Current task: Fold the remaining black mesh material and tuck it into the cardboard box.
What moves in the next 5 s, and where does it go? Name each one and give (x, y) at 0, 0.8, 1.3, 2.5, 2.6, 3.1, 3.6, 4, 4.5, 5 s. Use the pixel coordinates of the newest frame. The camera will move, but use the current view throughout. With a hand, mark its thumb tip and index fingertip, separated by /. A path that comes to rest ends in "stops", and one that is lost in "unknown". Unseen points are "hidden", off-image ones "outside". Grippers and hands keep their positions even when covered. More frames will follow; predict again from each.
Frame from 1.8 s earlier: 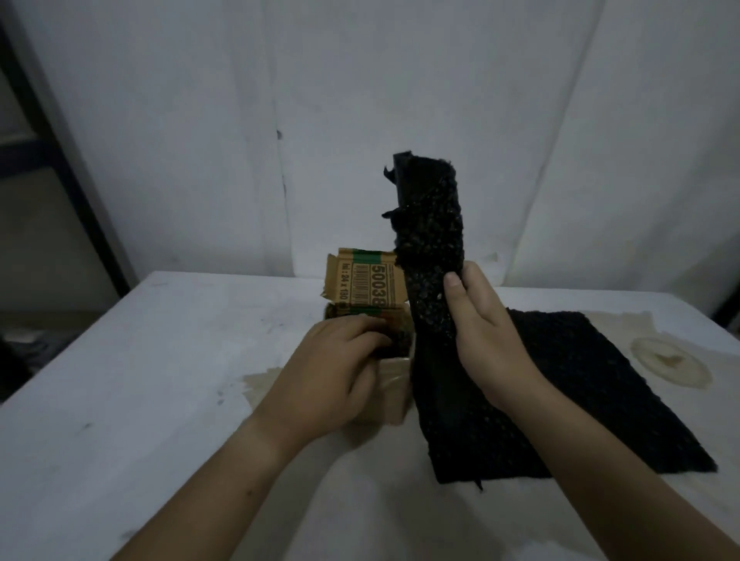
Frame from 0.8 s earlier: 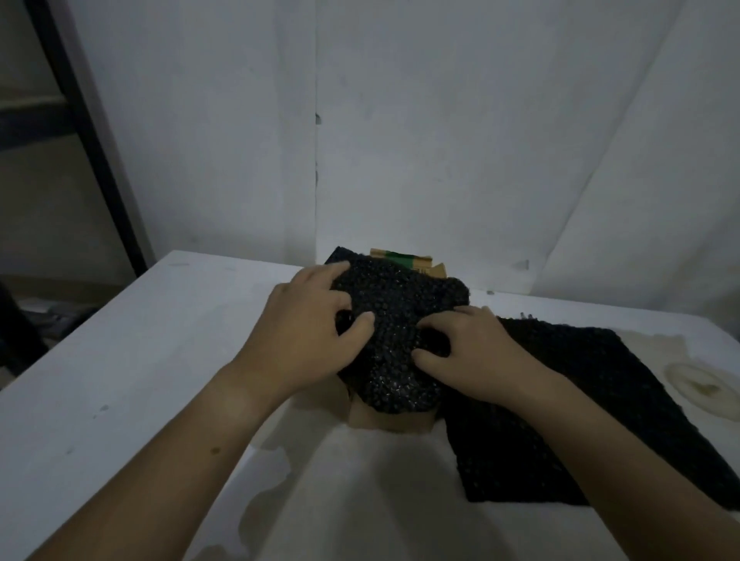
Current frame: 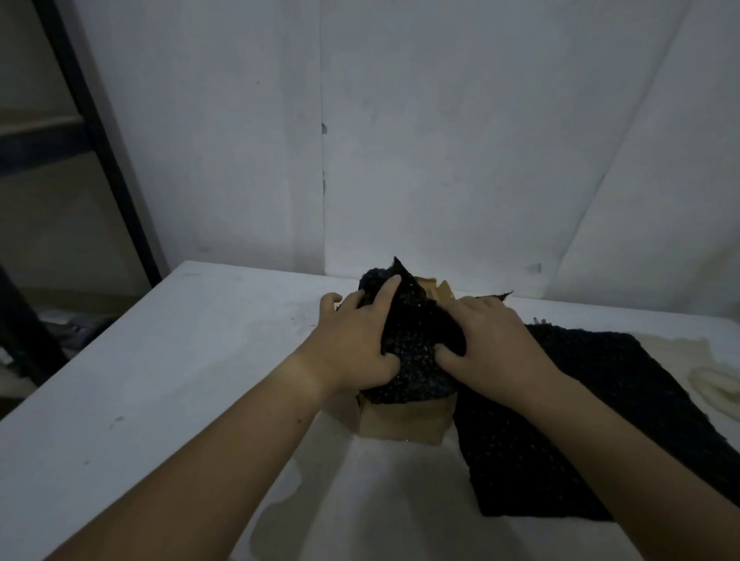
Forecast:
black mesh sheet: (414, 338) (426, 349) (424, 355) (414, 366) (414, 367) (417, 357) (411, 361) (410, 361) (419, 360) (420, 361)
left hand: (396, 356)/(397, 281) (397, 353)/(377, 347) (393, 351)/(376, 344) (396, 348)/(386, 343) (396, 348)/(386, 344) (418, 368)/(396, 331) (423, 376)/(399, 335) (425, 378)/(402, 342) stops
right hand: (435, 345)/(436, 303) (452, 322)/(466, 282) (450, 332)/(457, 284) (421, 345)/(387, 322) (422, 344)/(387, 322) (454, 343)/(442, 325) (431, 351)/(441, 358) (423, 339)/(414, 329) (438, 331)/(443, 313) (461, 386)/(434, 353)

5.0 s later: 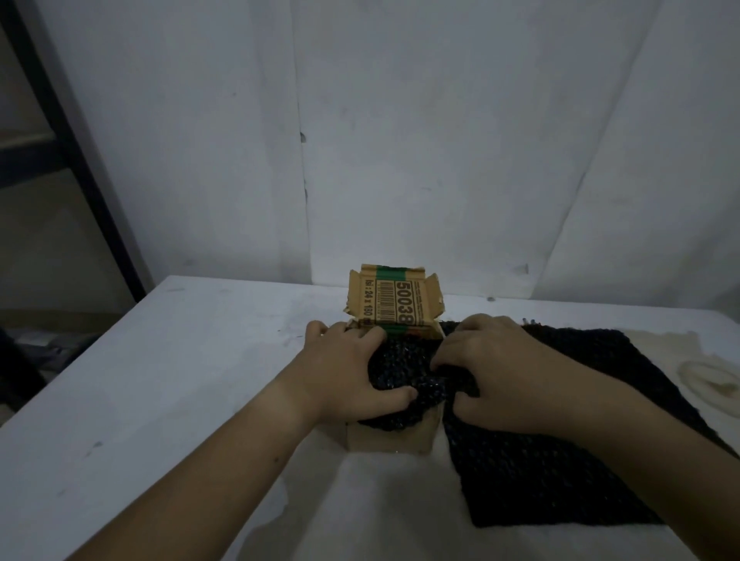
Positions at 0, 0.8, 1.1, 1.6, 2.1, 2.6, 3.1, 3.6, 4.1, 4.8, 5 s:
black mesh sheet: (405, 370) (398, 373) (399, 370) (402, 362) (373, 369) (382, 361) (381, 360) (388, 359) (387, 358) (399, 359) (399, 361)
left hand: (414, 389)/(384, 355) (410, 394)/(380, 358) (410, 393)/(381, 357) (405, 367)/(378, 355) (342, 404)/(340, 380) (338, 379)/(351, 372) (360, 352)/(360, 362) (355, 367)/(358, 343) (344, 369)/(343, 365) (372, 365)/(374, 328) (364, 382)/(367, 343)
right hand: (445, 395)/(419, 361) (438, 412)/(446, 397) (442, 405)/(436, 399) (446, 417)/(448, 408) (419, 401)/(410, 384) (420, 412)/(412, 402) (393, 407)/(393, 414) (409, 422)/(385, 401) (388, 412)/(372, 332) (420, 364)/(412, 326) (418, 385)/(413, 336)

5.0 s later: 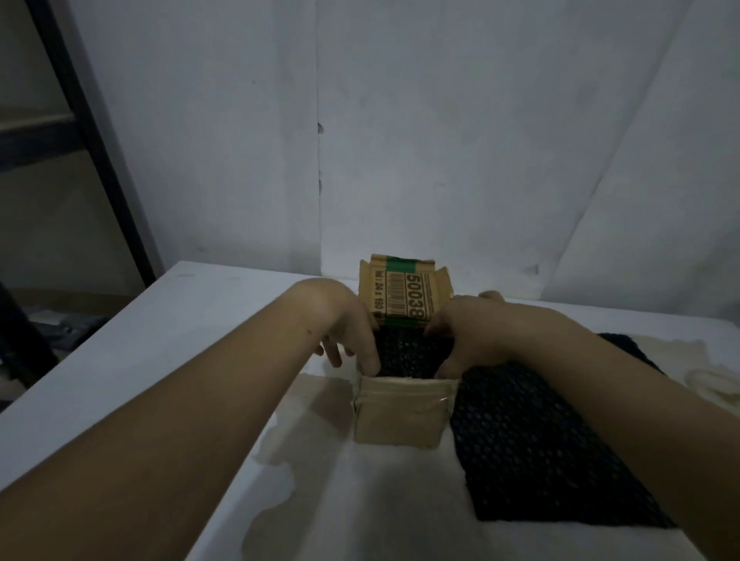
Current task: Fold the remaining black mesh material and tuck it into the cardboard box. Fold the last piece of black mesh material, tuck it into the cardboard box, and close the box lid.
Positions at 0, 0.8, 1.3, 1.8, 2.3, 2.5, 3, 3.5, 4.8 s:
black mesh sheet: (555, 430) (555, 430) (555, 430) (555, 430) (555, 430) (555, 430) (555, 430) (555, 430) (496, 254)
left hand: (374, 373)/(376, 335) (378, 347)/(384, 326) (368, 364)/(371, 355) (386, 376)/(371, 365) (379, 372)/(374, 335) (381, 369)/(387, 322) (381, 375)/(377, 340) (511, 418)/(528, 386) (461, 272)/(415, 253)
right hand: (427, 379)/(422, 331) (439, 354)/(434, 340) (439, 411)/(464, 390) (440, 402)/(452, 407) (436, 381)/(432, 376) (433, 359)/(419, 321) (432, 375)/(412, 332) (514, 409)/(503, 351) (495, 291)/(485, 311)

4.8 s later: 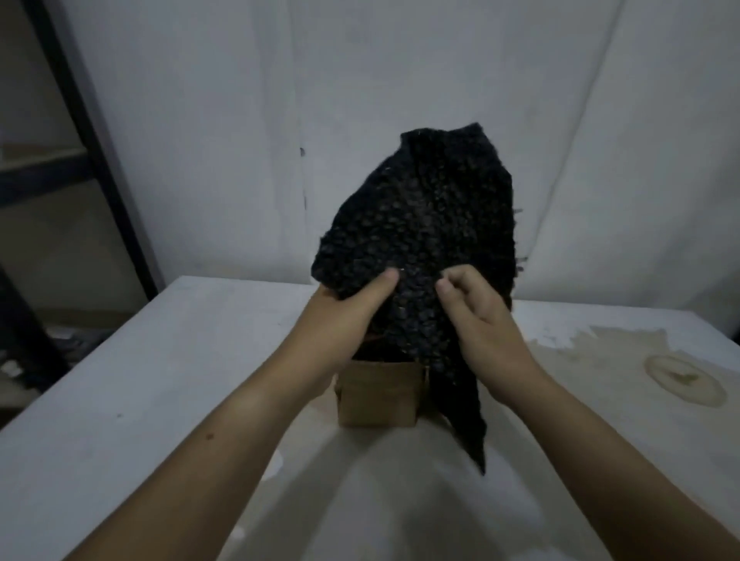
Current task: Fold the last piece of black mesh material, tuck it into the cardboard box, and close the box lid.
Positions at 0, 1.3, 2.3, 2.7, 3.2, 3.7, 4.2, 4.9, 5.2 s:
black mesh sheet: (430, 249) (383, 349) (389, 354) (387, 368) (386, 363) (385, 370) (384, 362) (382, 371) (380, 374)
left hand: (402, 263)/(375, 253) (374, 346)/(355, 352) (384, 345)/(357, 348) (380, 344)/(360, 347) (381, 348)/(366, 334) (379, 345)/(368, 343) (376, 342)/(368, 322) (387, 346)/(363, 349) (386, 346)/(366, 347)
right hand: (439, 280)/(433, 298) (394, 341)/(409, 303) (399, 342)/(396, 309) (386, 346)/(383, 332) (398, 347)/(385, 312) (384, 346)/(399, 343) (393, 347)/(392, 326) (393, 347)/(398, 336) (393, 347)/(396, 342)

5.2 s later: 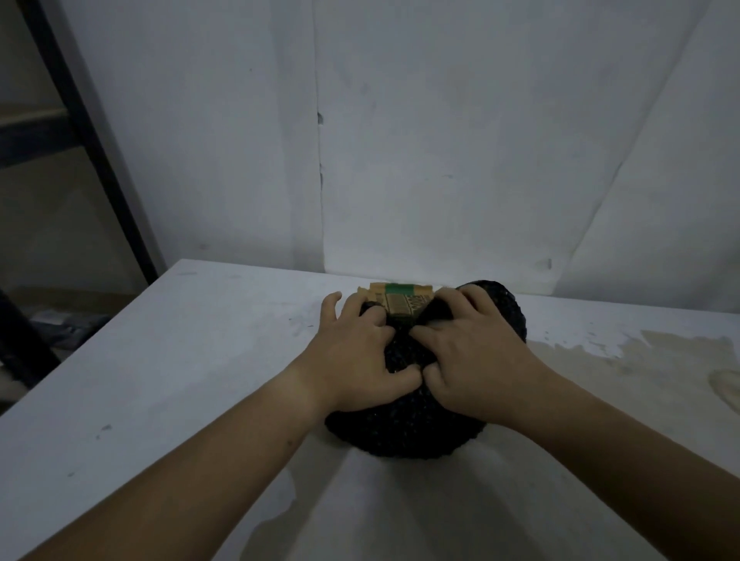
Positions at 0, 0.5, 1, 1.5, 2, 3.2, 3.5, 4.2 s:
black mesh sheet: (414, 396) (422, 394) (434, 382) (432, 391) (434, 388) (426, 388) (431, 386) (424, 381)
left hand: (423, 363)/(394, 358) (418, 363)/(401, 331) (420, 366)/(396, 329) (417, 365)/(411, 332) (416, 365)/(409, 337) (417, 364)/(412, 334) stops
right hand: (430, 363)/(429, 352) (421, 366)/(414, 343) (459, 350)/(449, 336) (433, 359)/(427, 333) (447, 340)/(442, 302) (435, 370)/(464, 376) (448, 367)/(452, 373) (438, 389)/(453, 383)

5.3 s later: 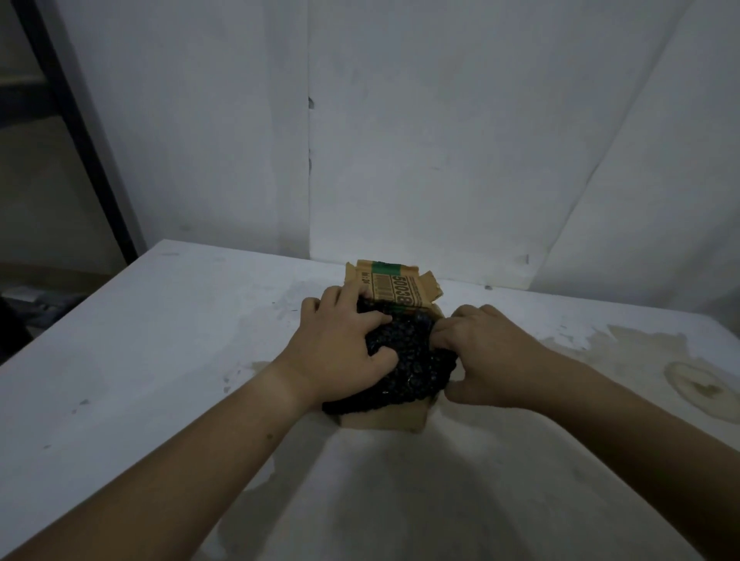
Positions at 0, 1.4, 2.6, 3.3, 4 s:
black mesh sheet: (409, 359) (385, 345) (381, 331) stops
left hand: (391, 347)/(393, 316) (352, 360)/(365, 350) (336, 341)/(354, 333) (356, 356)/(363, 358) (359, 331)/(364, 316)
right hand: (445, 388)/(439, 367) (433, 400)/(418, 370) (394, 388)/(369, 364) (400, 397)/(385, 361) (379, 384)/(359, 363)

